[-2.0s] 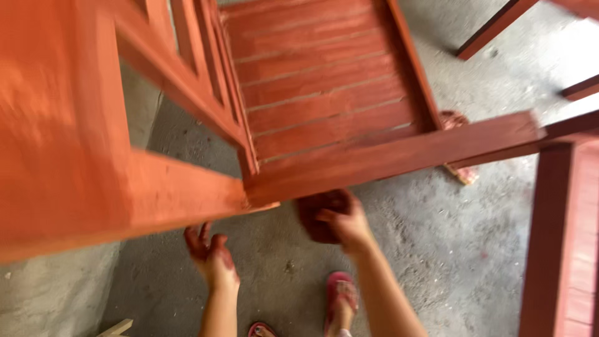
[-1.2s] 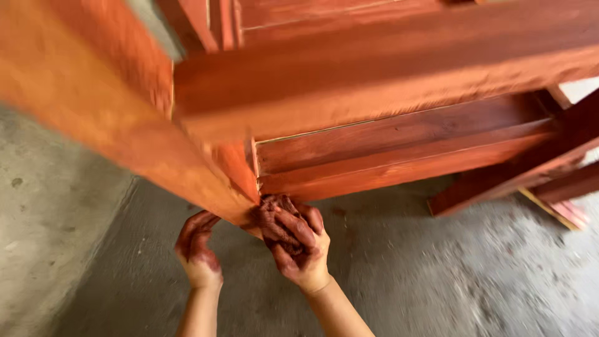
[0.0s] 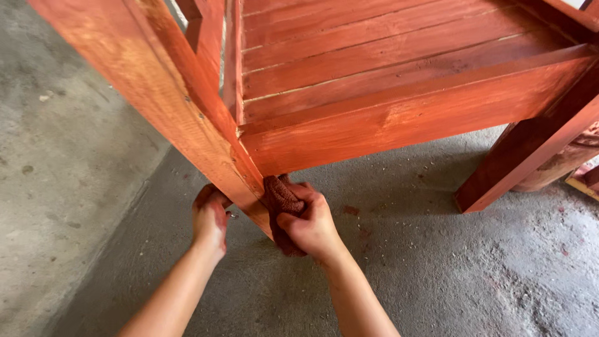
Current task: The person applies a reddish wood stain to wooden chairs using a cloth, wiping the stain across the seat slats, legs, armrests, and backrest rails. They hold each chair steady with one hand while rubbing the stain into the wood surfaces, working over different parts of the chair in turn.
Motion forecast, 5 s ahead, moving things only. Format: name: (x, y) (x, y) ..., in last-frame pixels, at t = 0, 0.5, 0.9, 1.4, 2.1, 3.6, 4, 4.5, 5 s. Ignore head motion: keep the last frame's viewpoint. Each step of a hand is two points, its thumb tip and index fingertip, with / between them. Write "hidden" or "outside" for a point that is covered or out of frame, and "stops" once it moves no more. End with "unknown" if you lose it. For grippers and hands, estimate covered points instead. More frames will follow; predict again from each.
red-stained cloth: (283, 211) (298, 225) (299, 227) (302, 251) (284, 216) (153, 130) hidden outside hidden
left hand: (226, 197)/(230, 181) (236, 217)/(238, 202) (236, 218)/(240, 201) (238, 230)/(244, 206) (240, 212)/(244, 197) (171, 153)/(160, 122) (60, 1)/outside outside outside
right hand: (281, 215)/(275, 191) (298, 225)/(296, 206) (295, 219)/(295, 202) (299, 239)/(303, 228) (275, 202)/(276, 179) (206, 175)/(102, 133) unknown

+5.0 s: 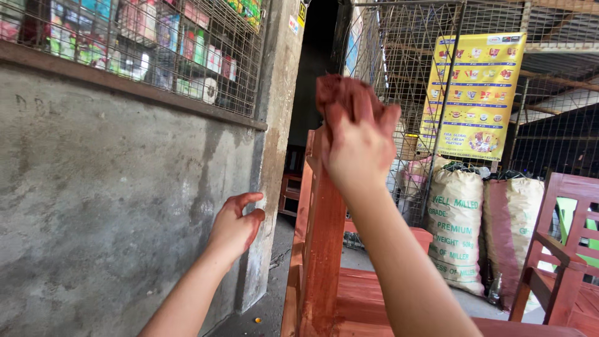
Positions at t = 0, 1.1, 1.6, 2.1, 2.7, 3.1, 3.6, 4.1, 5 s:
red-stained cloth: (344, 105) (306, 277) outside (320, 192) outside (323, 115) outside outside outside
left hand: (262, 216)/(263, 197) (248, 270)/(258, 253) (229, 323)/(240, 304) (256, 286)/(266, 270) (227, 328)/(240, 309) (261, 251)/(270, 233) (246, 315)/(245, 281) outside/(332, 304) outside/(278, 311)
right hand: (329, 129)/(330, 103) (299, 281)/(294, 257) outside (321, 188)/(333, 182) outside (313, 144)/(319, 116) outside outside/(520, 335) outside/(416, 328)

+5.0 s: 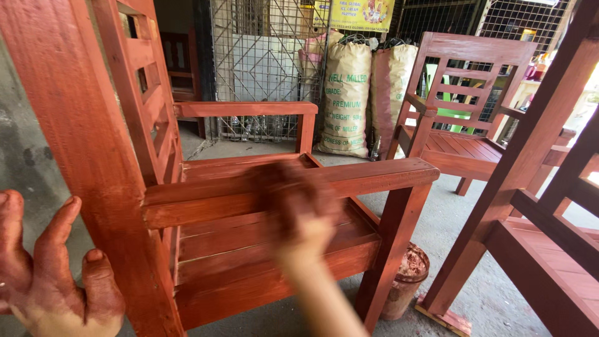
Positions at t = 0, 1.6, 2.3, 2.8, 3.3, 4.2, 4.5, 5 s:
red-stained cloth: (288, 197) (295, 173) (349, 168) (73, 113) (242, 200) outside (121, 186) outside
left hand: (94, 251)/(74, 208) (110, 228)/(92, 186) (15, 254)/outside (18, 271)/(8, 229) (38, 271)/(27, 226) (1, 172)/outside (57, 233)/(44, 198) (88, 326)/(88, 299)
right hand: (275, 202)/(275, 183) (289, 175)/(281, 166) (355, 151)/(364, 129) (70, 130)/(19, 119) (234, 214)/(236, 199) outside (104, 202)/(102, 182) outside

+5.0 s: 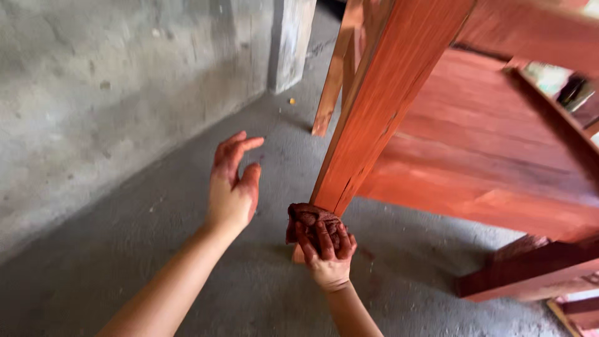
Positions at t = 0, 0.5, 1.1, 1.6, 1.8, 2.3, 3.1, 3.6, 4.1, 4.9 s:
red-stained cloth: (312, 225) (301, 268) (307, 255) (304, 272) (331, 294) (316, 283) (300, 285) (301, 283) (299, 306) (342, 252)
left hand: (255, 166)/(260, 142) (281, 201)/(285, 180) (276, 201)/(279, 184) (282, 208)/(282, 190) (289, 218)/(287, 201) (284, 243)/(285, 232) (291, 269)/(291, 271) (289, 280)/(291, 274) (272, 268)/(279, 266) (271, 233)/(274, 233)
right hand: (305, 239)/(298, 226) (305, 286)/(291, 269) (301, 263)/(297, 251) (308, 287)/(297, 268) (328, 284)/(327, 265) (322, 270)/(332, 270) (312, 269)/(302, 264) (308, 270)/(299, 267) (314, 288)/(301, 283) (370, 250)/(357, 233)

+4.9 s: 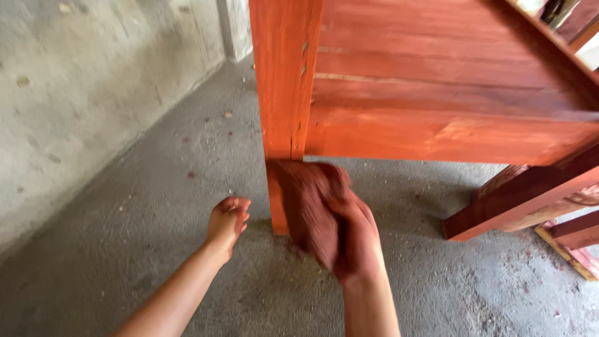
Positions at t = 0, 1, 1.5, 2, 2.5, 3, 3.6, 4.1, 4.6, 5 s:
red-stained cloth: (309, 208) (300, 217) (336, 128) (263, 117) outside outside outside outside outside outside
left hand: (246, 204)/(250, 203) (239, 204)/(245, 195) (230, 160)/(232, 140) (293, 139)/(251, 54) outside (511, 34)/outside outside outside outside outside
right hand: (336, 200)/(323, 187) (294, 212)/(298, 192) (333, 130)/(340, 87) (286, 94)/(291, 87) outside outside outside outside outside outside

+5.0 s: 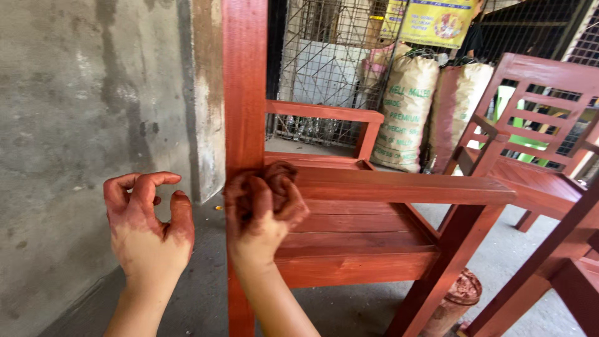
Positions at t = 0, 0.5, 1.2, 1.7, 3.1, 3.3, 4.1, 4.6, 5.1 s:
red-stained cloth: (266, 190) (152, 264) (301, 277) (430, 273) (275, 315) (347, 305) (424, 275) (410, 299) (408, 284)
left hand: (178, 197)/(175, 180) (24, 201)/(28, 195) (272, 245)/(275, 236) (260, 244)/(264, 236) (196, 259)/(191, 247) (242, 268)/(245, 260) (308, 293)/(318, 288) (308, 301)/(319, 296) (300, 302)/(306, 292)
right hand: (238, 195)/(257, 180) (141, 298)/(145, 273) (299, 298)/(303, 290) (424, 294)/(416, 276) (280, 308)/(288, 288) (358, 296)/(360, 287) (419, 269)/(429, 261) (414, 293)/(421, 290) (404, 275)/(410, 270)

